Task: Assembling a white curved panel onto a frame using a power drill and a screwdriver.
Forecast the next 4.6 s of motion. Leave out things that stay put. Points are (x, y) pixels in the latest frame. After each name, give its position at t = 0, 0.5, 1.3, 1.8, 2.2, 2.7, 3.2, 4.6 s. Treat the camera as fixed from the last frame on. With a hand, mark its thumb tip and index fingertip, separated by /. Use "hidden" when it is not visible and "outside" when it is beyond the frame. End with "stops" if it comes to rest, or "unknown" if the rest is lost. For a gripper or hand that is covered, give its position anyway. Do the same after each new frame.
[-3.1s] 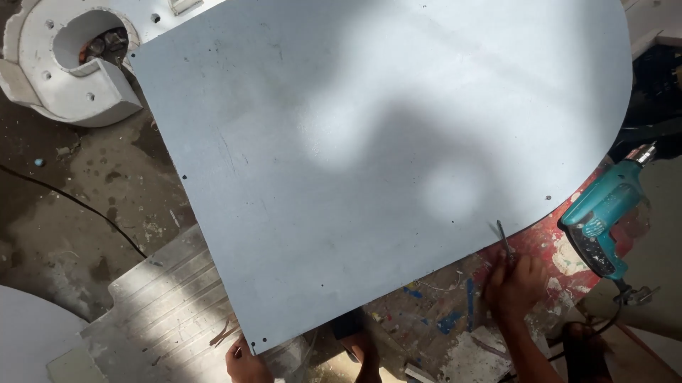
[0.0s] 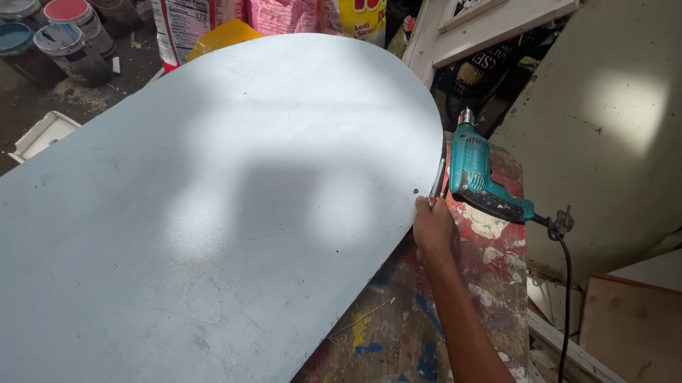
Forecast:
white curved panel: (208, 207) (187, 274) (170, 363) (188, 341) (199, 348) (183, 345) (169, 337) (151, 339)
red-handled screwdriver: (437, 189) (434, 302) outside outside outside outside outside outside
right hand: (422, 202)/(422, 209) (418, 305)/(416, 323) outside outside outside outside outside outside

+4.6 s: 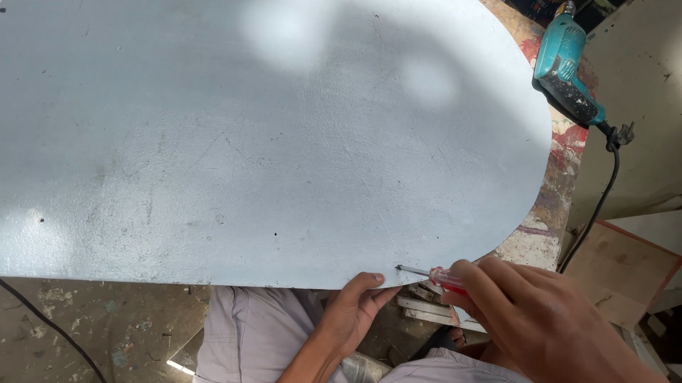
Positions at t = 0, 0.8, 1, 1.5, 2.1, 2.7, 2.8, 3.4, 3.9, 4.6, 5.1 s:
white curved panel: (240, 122) (239, 129) (236, 135) (238, 125) (227, 116) (218, 114) (218, 120) (224, 122) (216, 106) (231, 79) (231, 72)
red-handled screwdriver: (441, 277) (440, 279) (431, 282) (442, 284) (425, 277) (434, 278) (426, 279) (417, 273) (425, 247) (447, 168) (433, 175)
left hand: (380, 279)/(378, 287) (382, 278)/(382, 289) (381, 278)/(380, 289) (384, 278)/(382, 289) (382, 274)/(385, 274) (384, 273)/(386, 269) (384, 273)/(385, 273) (380, 267)/(375, 258) (382, 248)/(384, 245) (408, 185)/(401, 182) (399, 189)/(391, 185)
right hand: (458, 329)/(451, 286) (453, 299)/(465, 299) (463, 315)/(438, 287) (445, 277)/(460, 297) (476, 285)/(452, 293) (460, 294)/(450, 286) (469, 290)/(437, 276) (423, 256)/(448, 272) (437, 243)/(444, 238) (467, 159)/(466, 164) (454, 161)/(452, 164)

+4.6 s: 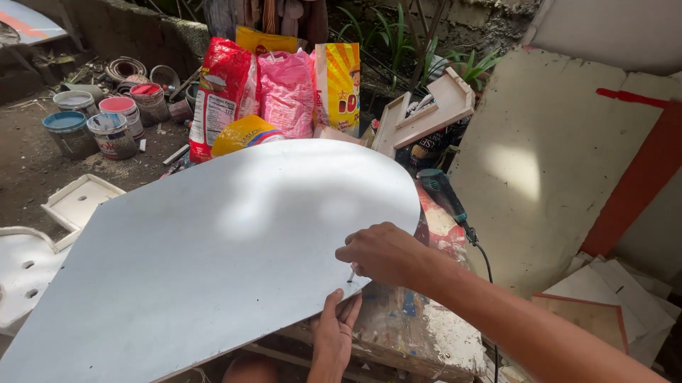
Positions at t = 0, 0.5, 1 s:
red-handled screwdriver: (353, 269) (351, 277) (347, 289)
left hand: (340, 288)/(338, 289) (335, 293)/(333, 293) (328, 306)/(333, 323)
right hand: (362, 261)/(362, 264) (360, 265)/(359, 267) (360, 284)/(361, 284)

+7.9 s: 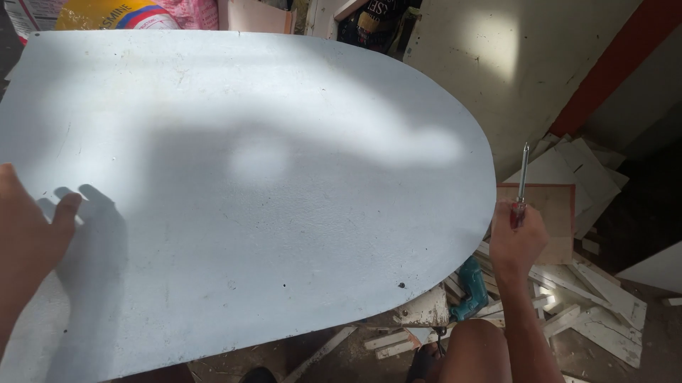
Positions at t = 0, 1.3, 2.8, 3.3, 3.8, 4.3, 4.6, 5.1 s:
white curved panel: hidden (246, 195) (245, 207) (241, 213) (241, 202) (222, 166) (224, 165) (227, 174)
red-handled screwdriver: (520, 197) (461, 300) (465, 304) (464, 304) (422, 278) (422, 264) (410, 260) (412, 273)
right hand: (501, 201)/(494, 215) (474, 316)/(487, 316) (476, 322)/(473, 315) (477, 322)/(474, 312) (469, 287)/(437, 296) (450, 287)/(472, 294) (434, 282)/(448, 298) (419, 263)/(435, 267)

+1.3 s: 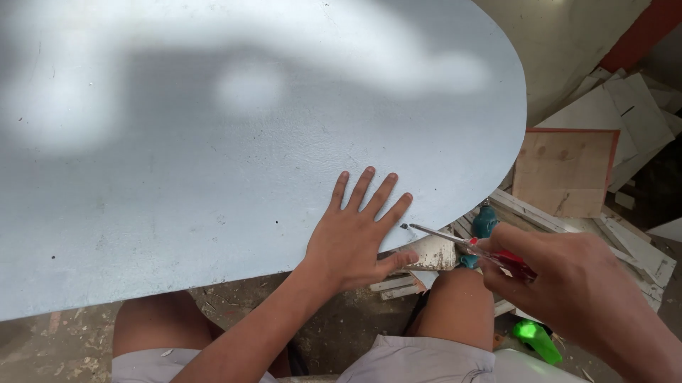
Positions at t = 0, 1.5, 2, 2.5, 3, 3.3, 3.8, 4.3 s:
white curved panel: (234, 122) (236, 137) (232, 145) (236, 134) (214, 93) (217, 92) (222, 105) (226, 100)
red-handled screwdriver: (476, 248) (480, 252) (479, 253) (434, 223) (434, 206) (421, 201) (422, 217) (423, 208)
left hand: (415, 254)/(411, 195) (414, 244)/(414, 195) (415, 245)/(413, 195) (413, 235)/(405, 180) (421, 220)/(419, 161) stops
right hand: (489, 265)/(504, 266) (491, 272)/(488, 264) (492, 272)/(490, 261) (488, 234)/(449, 243) (464, 231)/(490, 240) (447, 226)/(461, 244) (431, 206)/(449, 210) (456, 230)/(465, 251)

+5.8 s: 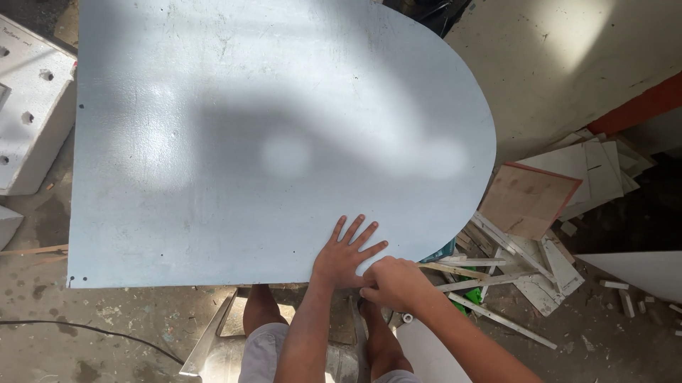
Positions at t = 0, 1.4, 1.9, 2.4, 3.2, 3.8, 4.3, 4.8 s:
white curved panel: (272, 144) (272, 138) (272, 137) (272, 155) (264, 157) (262, 141) (259, 136) (271, 131)
red-handled screwdriver: hidden hidden (395, 262) (388, 293) (390, 291) (376, 272) (374, 271) (369, 276)
left hand: (376, 279)/(387, 242) (336, 288)/(347, 252) (386, 278)/(393, 264) (390, 286)/(389, 290) (397, 284)/(392, 288) (339, 259)/(309, 222) (338, 256)/(307, 220) (331, 266)/(299, 227)
right hand: (367, 286)/(384, 296) (357, 276)/(384, 278) (396, 253)/(394, 270) (414, 297)/(408, 310) (429, 291)/(417, 305) (380, 273)/(395, 296) (378, 275)/(384, 275) (375, 276)/(392, 275)

